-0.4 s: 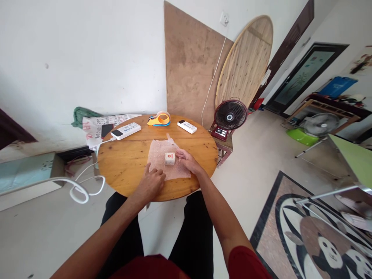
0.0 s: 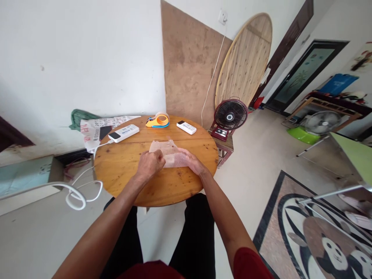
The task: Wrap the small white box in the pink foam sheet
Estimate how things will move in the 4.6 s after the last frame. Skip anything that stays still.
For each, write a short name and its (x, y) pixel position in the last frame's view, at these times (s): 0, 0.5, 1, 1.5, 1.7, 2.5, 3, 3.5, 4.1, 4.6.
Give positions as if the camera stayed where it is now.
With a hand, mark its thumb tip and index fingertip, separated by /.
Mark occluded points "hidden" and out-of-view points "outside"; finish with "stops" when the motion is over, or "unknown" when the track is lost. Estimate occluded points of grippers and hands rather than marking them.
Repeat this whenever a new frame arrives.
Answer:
pink foam sheet: (169, 156) (169, 154) (168, 155) (167, 157) (167, 157) (166, 158) (163, 159) (160, 160) (160, 158) (164, 154)
left hand: (161, 158)/(161, 159) (170, 157)/(163, 156) (168, 155)/(166, 158) (167, 158)/(164, 161) (166, 159)/(163, 162) (166, 159)/(164, 159) (160, 160)/(157, 161) (152, 165)/(143, 170) (155, 168)/(151, 170) (164, 158)/(160, 162)
right hand: (184, 156)/(178, 150) (177, 156)/(179, 157) (177, 157)/(178, 158) (175, 160)/(174, 159) (175, 160)/(175, 161) (177, 161)/(175, 153) (169, 163)/(168, 162) (168, 166)/(169, 164) (168, 165)/(164, 163) (166, 164)/(165, 163)

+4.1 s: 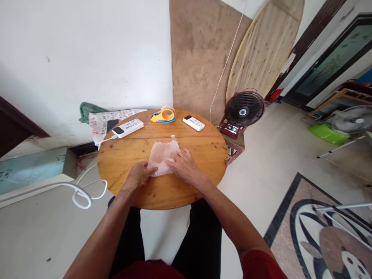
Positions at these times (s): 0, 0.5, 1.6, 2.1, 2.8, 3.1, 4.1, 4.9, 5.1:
pink foam sheet: (163, 158) (167, 154) (177, 158) (174, 156) (172, 155) (171, 156) (172, 152) (174, 154) (175, 154)
left hand: (158, 168)/(153, 171) (167, 159)/(163, 162) (173, 165)/(174, 166) (174, 165)/(176, 167) (173, 166)/(173, 163) (172, 166)/(172, 164) (174, 163)/(174, 157) (171, 167)/(174, 163) (171, 167)/(175, 164)
right hand: (171, 166)/(168, 163) (169, 165)/(168, 164) (186, 162)/(194, 151) (182, 156)/(182, 152) (179, 159)/(175, 153) (178, 168)/(177, 154) (175, 170)/(180, 152) (180, 150)/(181, 153) (182, 150)/(182, 154)

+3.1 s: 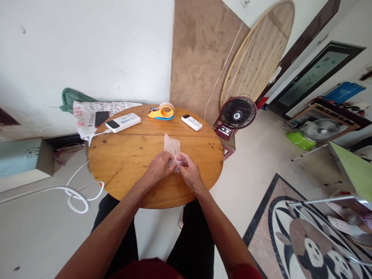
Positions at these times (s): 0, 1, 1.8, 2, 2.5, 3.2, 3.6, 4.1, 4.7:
left hand: (173, 165)/(173, 162) (176, 162)/(175, 155) (172, 165)/(175, 161) (172, 165)/(176, 163) (173, 165)/(178, 152) (172, 165)/(178, 158) stops
right hand: (180, 167)/(178, 153) (177, 169)/(182, 151) (180, 149)/(180, 152) (182, 149)/(182, 153) (175, 147)/(179, 156) (178, 148)/(183, 140) (180, 145)/(176, 138) (181, 144)/(175, 142) (183, 136)/(182, 134)

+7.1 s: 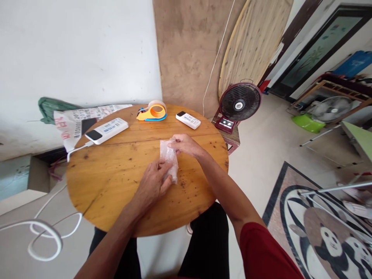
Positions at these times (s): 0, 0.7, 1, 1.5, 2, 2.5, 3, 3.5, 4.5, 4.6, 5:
small white box: (170, 172) (165, 174) (165, 179) (166, 180) (166, 180) (168, 193) (168, 180) (169, 172) stops
pink foam sheet: (169, 160) (164, 173) (165, 178) (165, 179) (166, 179) (168, 188) (168, 177) (169, 171) stops
left hand: (169, 175)/(172, 164) (167, 175)/(159, 160) (165, 178)/(167, 171) (165, 183)/(167, 172) (167, 184)/(169, 174) (166, 179)/(167, 185) (171, 180)/(175, 170) (167, 168)/(170, 162) stops
right hand: (168, 146)/(172, 146) (169, 177)/(167, 177) (171, 183)/(168, 182) (172, 184)/(167, 185) (172, 187)/(167, 187) (167, 197)/(171, 183) (170, 178)/(172, 171) (168, 166)/(168, 166) (174, 161)/(172, 155) (174, 158)/(171, 157) (169, 162)/(166, 165)

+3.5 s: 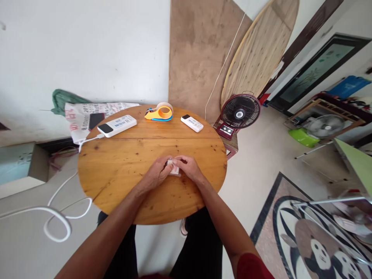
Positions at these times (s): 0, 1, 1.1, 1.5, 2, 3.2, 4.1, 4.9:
left hand: (172, 164)/(174, 159) (173, 165)/(175, 157) (173, 165)/(174, 157) (174, 163)/(176, 157) (171, 164)/(173, 157) (171, 163)/(174, 160) (172, 163)/(173, 157) (165, 159)/(162, 153)
right hand: (174, 162)/(173, 163) (179, 158)/(178, 153) (179, 156)/(177, 154) (175, 158)/(171, 161) (177, 165)/(172, 165) (174, 168)/(170, 163) (172, 169)/(171, 160) (181, 165)/(178, 157)

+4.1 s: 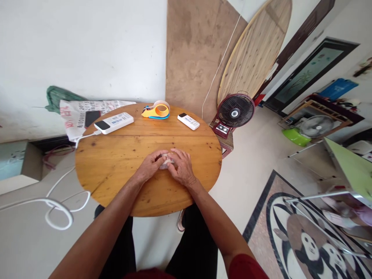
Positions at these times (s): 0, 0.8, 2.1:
left hand: (168, 158)/(169, 153) (161, 154)/(158, 149) (165, 158)/(163, 149)
right hand: (168, 164)/(167, 156) (177, 160)/(174, 152) (175, 160)/(172, 152)

